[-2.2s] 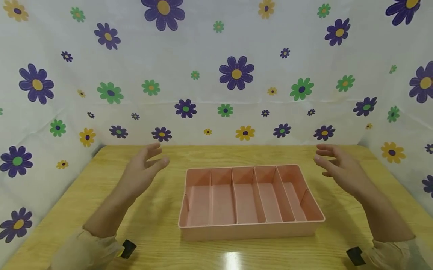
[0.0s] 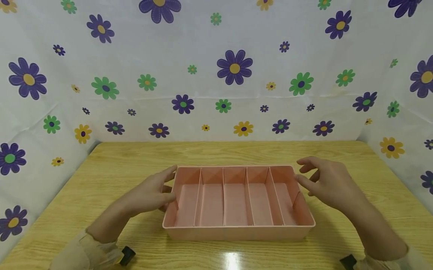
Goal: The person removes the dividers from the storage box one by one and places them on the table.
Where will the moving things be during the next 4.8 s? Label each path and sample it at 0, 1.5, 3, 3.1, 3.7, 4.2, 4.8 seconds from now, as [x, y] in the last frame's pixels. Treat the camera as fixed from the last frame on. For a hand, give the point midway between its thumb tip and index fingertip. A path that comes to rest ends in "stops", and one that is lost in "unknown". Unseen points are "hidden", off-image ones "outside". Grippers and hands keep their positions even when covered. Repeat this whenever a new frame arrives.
right hand: [282, 170] [263, 189] [264, 186] [265, 185] [267, 182] [268, 179] [270, 177]

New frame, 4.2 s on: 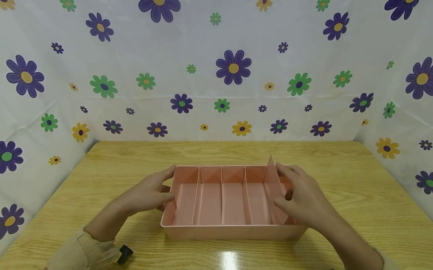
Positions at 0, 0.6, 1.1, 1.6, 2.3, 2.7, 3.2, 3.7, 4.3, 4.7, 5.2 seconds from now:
pink plastic divider: [275, 191] [277, 189] [281, 186] [291, 178] [307, 180] [305, 184] [304, 186] [306, 184] [312, 173] [309, 166] [300, 163]
right hand: [266, 178] [268, 176] [274, 173] [283, 166] [291, 168] [289, 172] [288, 174] [288, 171] [295, 162] [292, 157] [284, 161]

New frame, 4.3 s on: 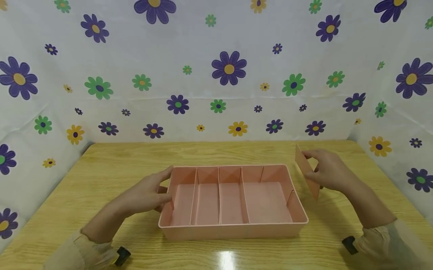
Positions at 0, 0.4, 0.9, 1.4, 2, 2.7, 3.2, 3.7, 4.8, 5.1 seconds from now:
pink plastic divider: [306, 172] [305, 165] [296, 162] [291, 162] [293, 155] [290, 145] stops
right hand: [291, 162] [288, 156] [280, 161] [281, 165] [282, 158] [280, 149] [282, 141] [261, 131] [237, 209] [237, 210]

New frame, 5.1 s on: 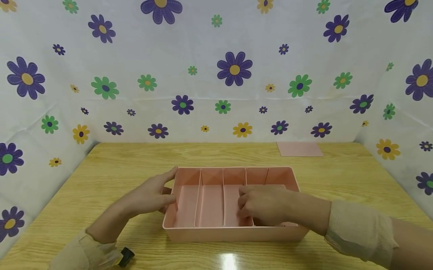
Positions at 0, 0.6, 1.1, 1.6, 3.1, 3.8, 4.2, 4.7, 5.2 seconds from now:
pink plastic divider: [250, 197] [250, 197] [251, 196] [252, 191] [274, 150] [311, 151] [313, 162] [310, 165] [309, 168]
right hand: [242, 212] [243, 213] [247, 212] [249, 208] [256, 151] [289, 154] [289, 163] [287, 165] [290, 171]

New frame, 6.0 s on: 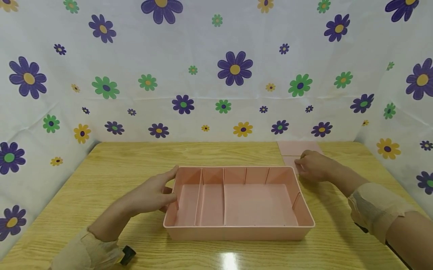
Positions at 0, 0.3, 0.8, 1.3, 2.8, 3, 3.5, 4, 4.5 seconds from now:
pink plastic divider: [225, 197] [225, 197] [225, 197] [225, 197] [224, 195] [224, 189] [228, 180] [250, 156] [302, 126]
right hand: [285, 164] [283, 160] [276, 151] [231, 180] [220, 195] [220, 191] [225, 180] [243, 155] [299, 131]

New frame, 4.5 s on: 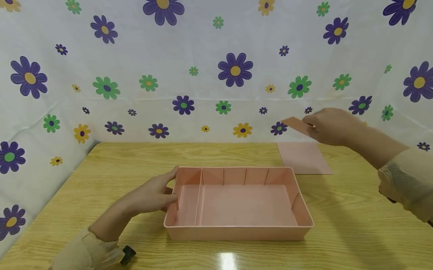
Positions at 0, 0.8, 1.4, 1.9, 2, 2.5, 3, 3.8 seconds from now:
pink plastic divider: [302, 127] [348, 153] [344, 166] [344, 166] [342, 165] [337, 160] stops
right hand: [298, 132] [331, 139] [332, 152] [323, 167] [322, 167] [319, 162] [318, 161] [315, 154]

